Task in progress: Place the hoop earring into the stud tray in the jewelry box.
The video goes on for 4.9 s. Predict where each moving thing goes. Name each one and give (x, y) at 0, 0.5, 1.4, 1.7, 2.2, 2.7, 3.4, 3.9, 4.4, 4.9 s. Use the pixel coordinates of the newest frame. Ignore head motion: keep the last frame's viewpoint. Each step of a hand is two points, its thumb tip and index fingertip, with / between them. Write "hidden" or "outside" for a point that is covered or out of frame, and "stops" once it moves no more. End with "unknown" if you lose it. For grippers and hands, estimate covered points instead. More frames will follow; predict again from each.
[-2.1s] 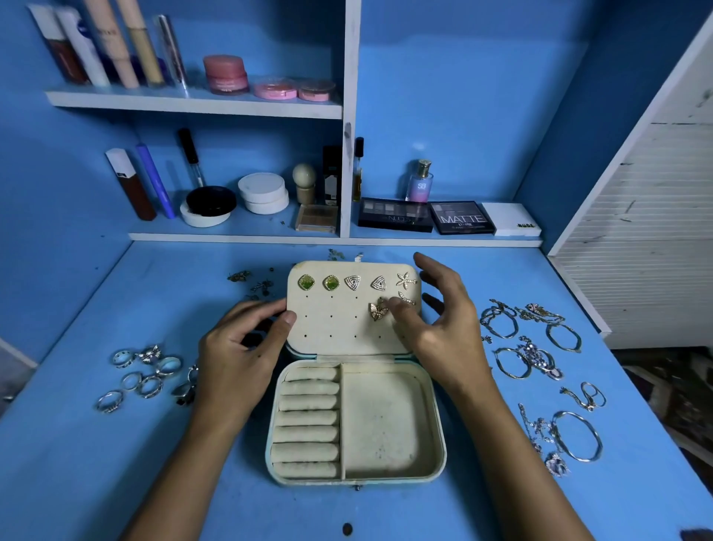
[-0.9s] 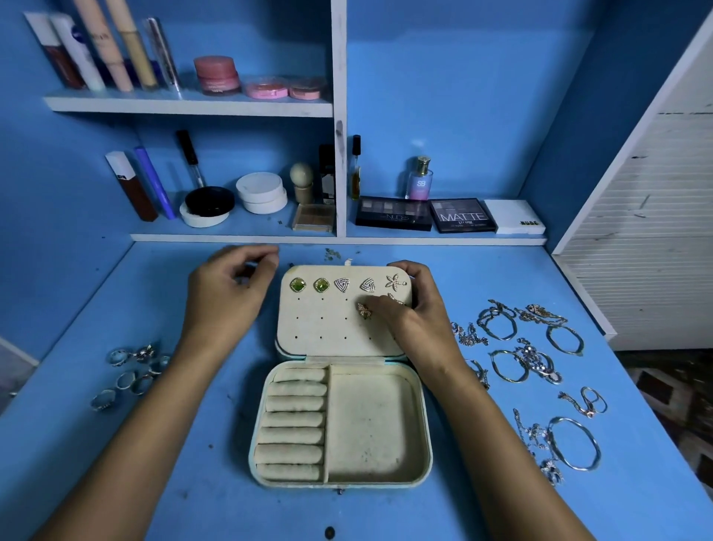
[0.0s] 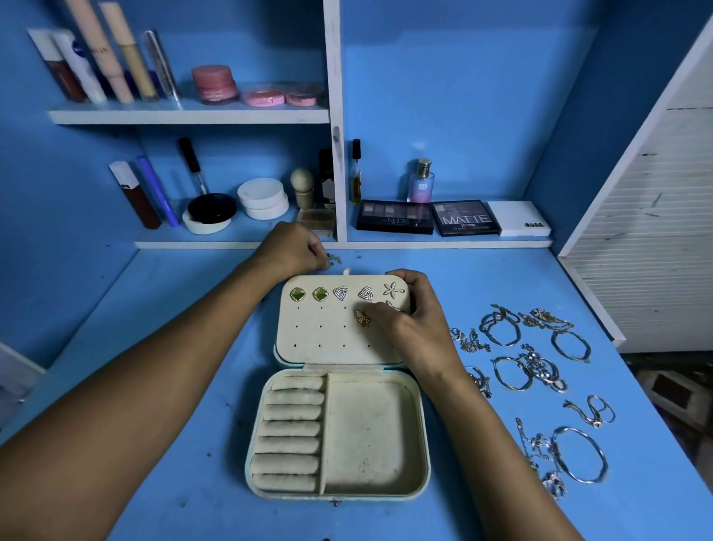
cream perforated stud tray of the jewelry box: (341, 320) (342, 319) (335, 333) (337, 361) (340, 385) (339, 395) (338, 399) stops
gold butterfly earring: (363, 318) (363, 317) (360, 338) (365, 366) hidden hidden hidden hidden hidden hidden
left hand: (327, 265)/(325, 261) (322, 264)/(322, 262) (300, 243)/(306, 237) (311, 255)/(324, 253) (347, 327)/(355, 322) (358, 365)/(367, 363) (369, 378)/(374, 375) (373, 384)/(380, 381) (379, 389)/(383, 386) (379, 392)/(382, 394)
right hand: (363, 303)/(382, 277) (363, 303)/(385, 276) (359, 331)/(391, 288) (366, 368)/(399, 304) (386, 394)/(384, 366) (383, 399)/(384, 370) stops

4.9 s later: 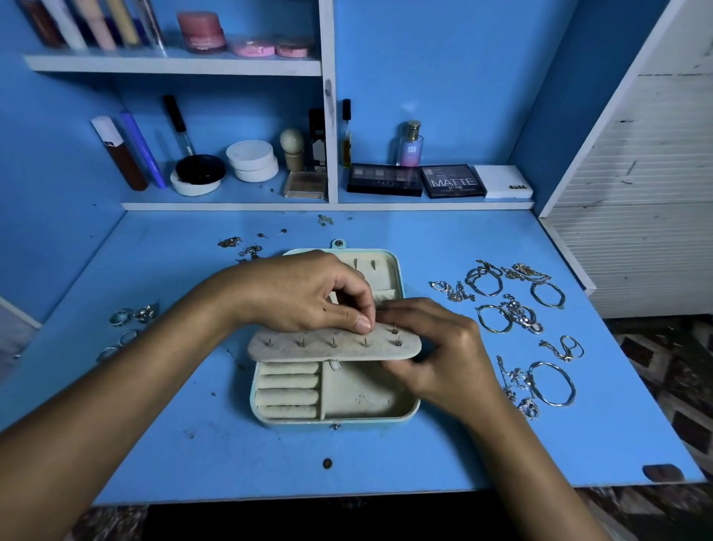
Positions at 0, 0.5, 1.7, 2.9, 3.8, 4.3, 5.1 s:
cream perforated stud tray of the jewelry box: (334, 342) (334, 341) (333, 341) (336, 273) stops
left hand: (374, 328)/(376, 331) (367, 321)/(371, 322) (361, 336)/(369, 337) (256, 230)/(275, 237) (273, 266)/(280, 259) (246, 230)/(253, 226) (229, 240)/(229, 236)
right hand: (376, 340)/(377, 318) (377, 339)/(378, 316) (373, 340)/(376, 317) (360, 276)/(379, 242) (388, 235)/(375, 231) (396, 235)/(370, 240) (395, 237)/(372, 238)

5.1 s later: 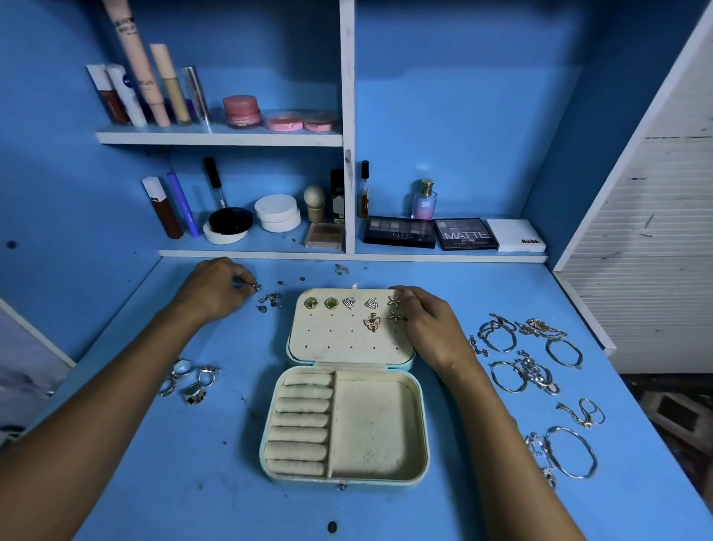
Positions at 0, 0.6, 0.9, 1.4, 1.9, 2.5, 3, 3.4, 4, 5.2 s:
gold butterfly earring: (255, 287) (258, 284) (259, 280) hidden hidden (346, 334) (350, 329) (352, 328) (353, 325) (356, 323)
left hand: (251, 287)/(251, 283) (251, 285)/(252, 283) (253, 282)/(256, 276) (259, 286)/(261, 285) (299, 299)/(307, 293) (341, 334)/(346, 326) (344, 330)/(350, 324) (346, 327)/(351, 318) (346, 320)/(351, 313) (352, 309)/(340, 277)
right hand: (407, 290)/(385, 290) (408, 290)/(387, 289) (409, 290)/(386, 290) (407, 291)/(386, 290) (408, 292)/(386, 291) (407, 292)/(386, 291) (405, 292)/(386, 291) (406, 291)/(387, 290) (404, 290)/(387, 289) (376, 299)/(382, 291)

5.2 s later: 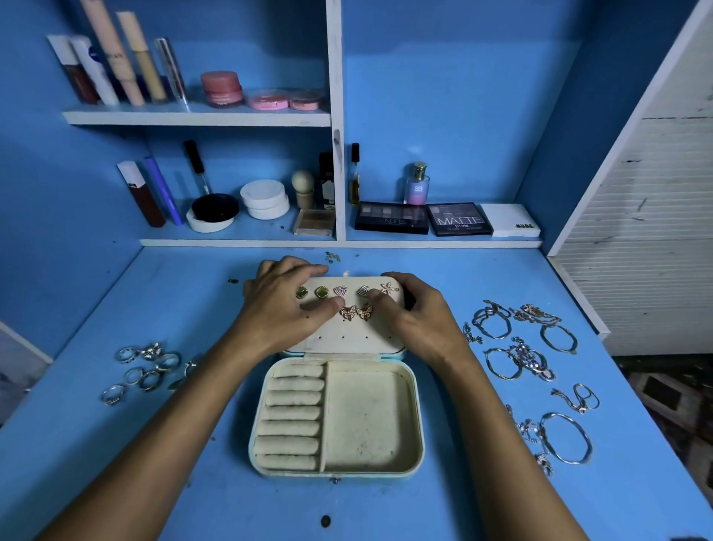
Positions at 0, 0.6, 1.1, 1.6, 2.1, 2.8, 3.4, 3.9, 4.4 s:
cream perforated stud tray of the jewelry box: (343, 315) (343, 317) (345, 317) (342, 317) (341, 316) (341, 316) (335, 308) (342, 345) (343, 379)
gold butterfly earring: (365, 312) (365, 312) (365, 312) (365, 312) (365, 312) (365, 312) (362, 308) (365, 348) hidden
gold butterfly earring: (348, 312) (348, 312) (349, 312) (349, 313) (348, 313) (349, 313) (346, 307) (348, 347) hidden
left hand: (343, 298)/(330, 265) (345, 296)/(328, 270) (343, 299)/(329, 277) (342, 299)/(329, 279) (342, 297)/(328, 278) (343, 298)/(327, 277) (343, 292)/(322, 261) (344, 337)/(313, 318) (332, 371)/(310, 377)
right hand: (368, 287)/(374, 279) (374, 286)/(373, 280) (391, 265)/(378, 282) (352, 258)/(350, 263) (344, 259)/(340, 260) (347, 251)/(357, 259) (396, 246)/(393, 245) (388, 267)/(378, 263) (373, 311)/(363, 315)

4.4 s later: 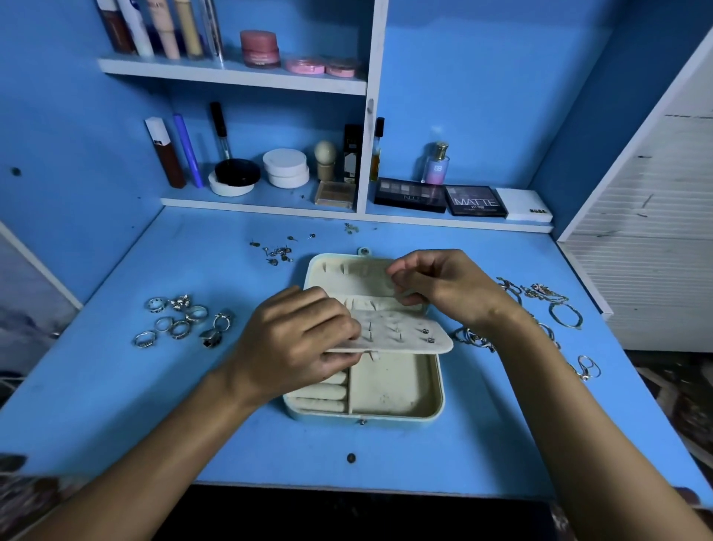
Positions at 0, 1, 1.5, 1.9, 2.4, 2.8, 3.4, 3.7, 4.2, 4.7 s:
cream perforated stud tray of the jewelry box: (373, 332) (371, 340) (371, 341) (372, 341) (371, 342) (372, 342) (371, 344) stops
right hand: (397, 276)/(389, 279) (379, 312)/(368, 302) (374, 318)/(367, 306) (372, 317)/(365, 306) (370, 318)/(362, 309) (371, 315)/(362, 306) (370, 318)/(357, 314) (372, 319)/(359, 315) (372, 321)/(357, 310) (369, 333)/(354, 311)

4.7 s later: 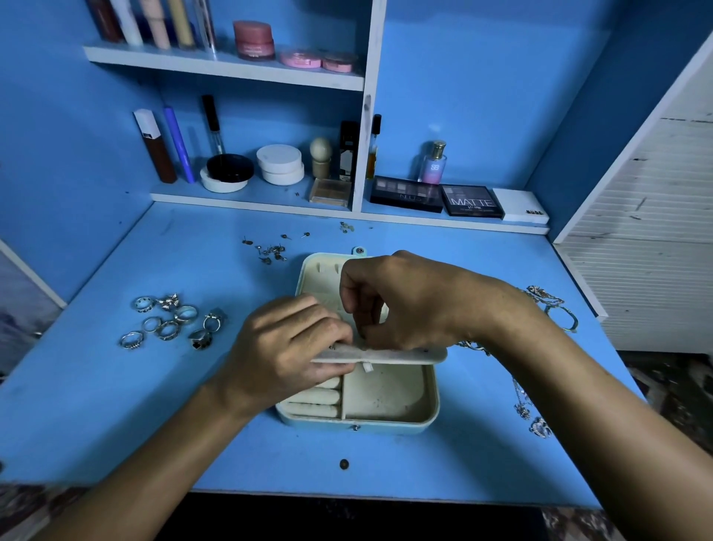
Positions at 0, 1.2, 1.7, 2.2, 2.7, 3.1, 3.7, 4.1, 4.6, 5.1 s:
cream perforated stud tray of the jewelry box: (367, 351) (368, 283) (361, 274) (359, 282) stops
gold butterfly earring: hidden (390, 287) (384, 274) stops
gold butterfly earring: hidden (369, 287) (365, 273) stops
small silver earring: (267, 250) (267, 250) (267, 250) (267, 250) (267, 250) (267, 250) (276, 247) (278, 247) (283, 222) (318, 232)
left hand: (362, 331)/(333, 335) (369, 276)/(341, 248) (366, 258)/(345, 234) (336, 249)/(333, 238) (311, 240)/(317, 231) (261, 226)/(273, 212) (280, 242)/(283, 242) (280, 240)/(283, 243) (275, 214)/(279, 215) (308, 240)/(312, 232)
right hand: (363, 335)/(349, 313) (449, 215)/(417, 229) (433, 220)/(400, 233) (423, 255)/(398, 243) (420, 261)/(398, 246) stops

